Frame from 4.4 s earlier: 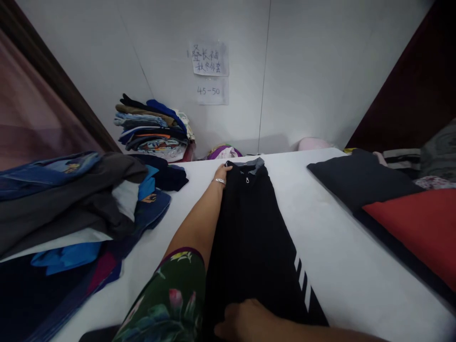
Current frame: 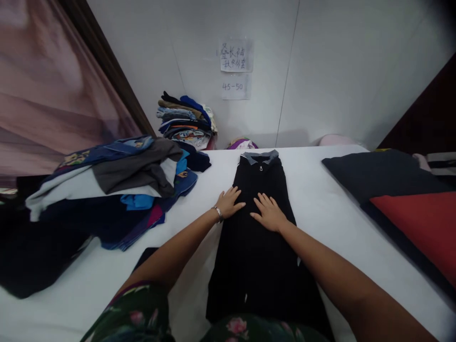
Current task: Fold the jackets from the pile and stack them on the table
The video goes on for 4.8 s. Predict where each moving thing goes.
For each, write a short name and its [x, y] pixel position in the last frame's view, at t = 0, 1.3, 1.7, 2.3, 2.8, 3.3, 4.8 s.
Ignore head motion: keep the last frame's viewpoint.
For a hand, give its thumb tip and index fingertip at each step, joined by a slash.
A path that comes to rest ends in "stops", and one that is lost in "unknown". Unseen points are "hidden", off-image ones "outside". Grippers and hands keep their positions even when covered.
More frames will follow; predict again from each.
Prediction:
black jacket with white stripes: [260, 237] [260, 237] [260, 237] [260, 237] [262, 246] [262, 245] [262, 187]
left hand: [245, 204]/[242, 191] [236, 288]/[252, 275] [229, 293]/[243, 287] [205, 275]/[225, 263] [219, 258]/[237, 250] [220, 257]/[241, 253] [247, 171]/[246, 176]

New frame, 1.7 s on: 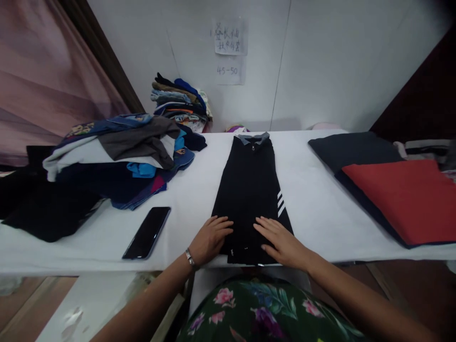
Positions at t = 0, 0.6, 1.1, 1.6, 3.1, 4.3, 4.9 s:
black jacket with white stripes: [251, 198] [251, 198] [249, 204] [249, 204] [252, 163] [249, 173] [239, 179]
left hand: [222, 236]/[233, 233] [202, 223]/[219, 213] [214, 213]/[229, 207] [215, 213]/[232, 210] [239, 149]/[238, 154] [222, 172]/[220, 167] [235, 214]/[229, 193]
right hand: [265, 246]/[253, 226] [288, 230]/[274, 216] [286, 224]/[272, 212] [283, 217]/[267, 211] [271, 153]/[269, 153] [259, 195]/[268, 184] [282, 195]/[277, 184]

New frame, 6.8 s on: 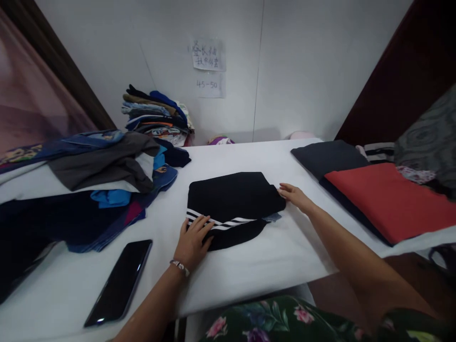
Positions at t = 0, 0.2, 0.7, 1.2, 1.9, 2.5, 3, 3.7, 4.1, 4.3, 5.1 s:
left hand: [208, 237]/[215, 224] [205, 239]/[215, 225] [205, 238]/[215, 225] [203, 233]/[213, 223] [209, 219]/[209, 225] [215, 228]/[215, 223] [207, 221]/[211, 221] [223, 237]/[215, 214] [214, 235]/[213, 230] [206, 233]/[207, 229] [207, 235]/[211, 226]
right hand: [278, 190]/[277, 185] [272, 188]/[276, 183] [269, 194]/[270, 194] [264, 187]/[265, 189] [258, 222]/[251, 215] [255, 216]/[250, 215] [250, 236]/[243, 231] [250, 221]/[245, 222] [250, 216]/[247, 218] [254, 227]/[244, 217] [258, 213]/[252, 204]

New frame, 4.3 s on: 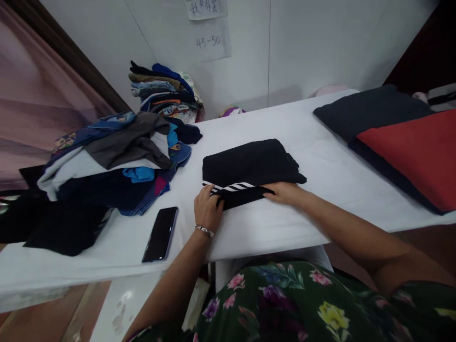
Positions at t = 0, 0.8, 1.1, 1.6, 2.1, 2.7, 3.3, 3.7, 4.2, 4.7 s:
black jacket with white stripes: [249, 171] [248, 171] [247, 172] [249, 173] [247, 175] [247, 175] [247, 175] [247, 175] [248, 177] [264, 199]
left hand: [221, 201]/[221, 198] [221, 203]/[224, 195] [247, 217]/[255, 210] [249, 211]/[243, 197] [252, 214]/[244, 197] [220, 219]/[225, 212] [244, 209]/[244, 192] [241, 208]/[241, 192] [212, 175]/[204, 170] [224, 197]/[208, 184]
right hand: [266, 195]/[256, 187] [271, 182]/[264, 174] [271, 182]/[266, 174] [273, 186]/[266, 177] [262, 224]/[251, 209] [268, 207]/[267, 204] [286, 211]/[273, 197] [272, 191]/[269, 174] [280, 166]/[283, 151] [301, 185]/[301, 168]

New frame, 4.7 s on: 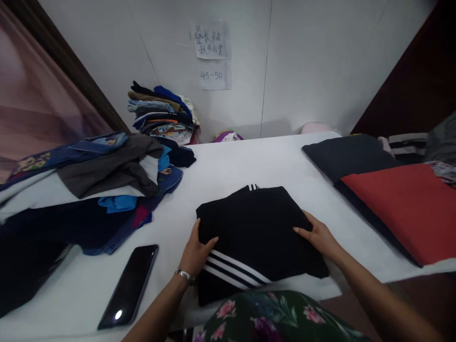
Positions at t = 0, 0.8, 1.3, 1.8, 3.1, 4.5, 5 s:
black jacket with white stripes: [258, 240] [256, 240] [254, 240] [253, 243] [249, 234] hidden [243, 225]
left hand: [215, 235]/[199, 218] [214, 205]/[212, 204] [206, 210]/[204, 212] [207, 216]/[202, 218] [227, 228]/[217, 213] [246, 271]/[248, 246] [246, 268]/[246, 244]
right hand: [295, 226]/[295, 208] [262, 194]/[259, 189] [251, 191]/[245, 183] [262, 198]/[254, 190] [257, 195]/[255, 188] unknown

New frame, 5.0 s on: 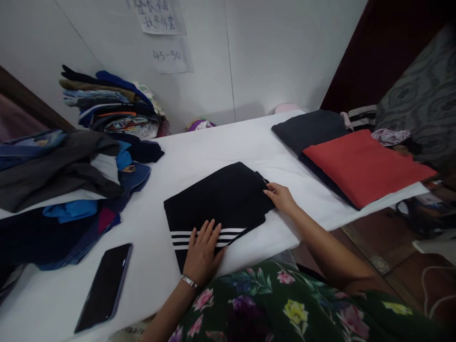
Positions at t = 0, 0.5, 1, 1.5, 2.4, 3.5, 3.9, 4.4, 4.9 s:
left hand: [223, 245]/[222, 224] [241, 231]/[242, 209] [239, 213]/[239, 202] [253, 226]/[246, 206] [248, 230]/[244, 212] [191, 233]/[182, 219] [184, 211]/[174, 201] [183, 204]/[176, 198] [172, 200]/[174, 198]
right hand: [264, 190]/[263, 189] [262, 182]/[261, 180] [273, 204]/[267, 197] [280, 204]/[274, 203] [270, 197]/[267, 188] [239, 204]/[238, 188] [241, 205]/[239, 190] [224, 176]/[223, 168] [227, 169]/[227, 167]

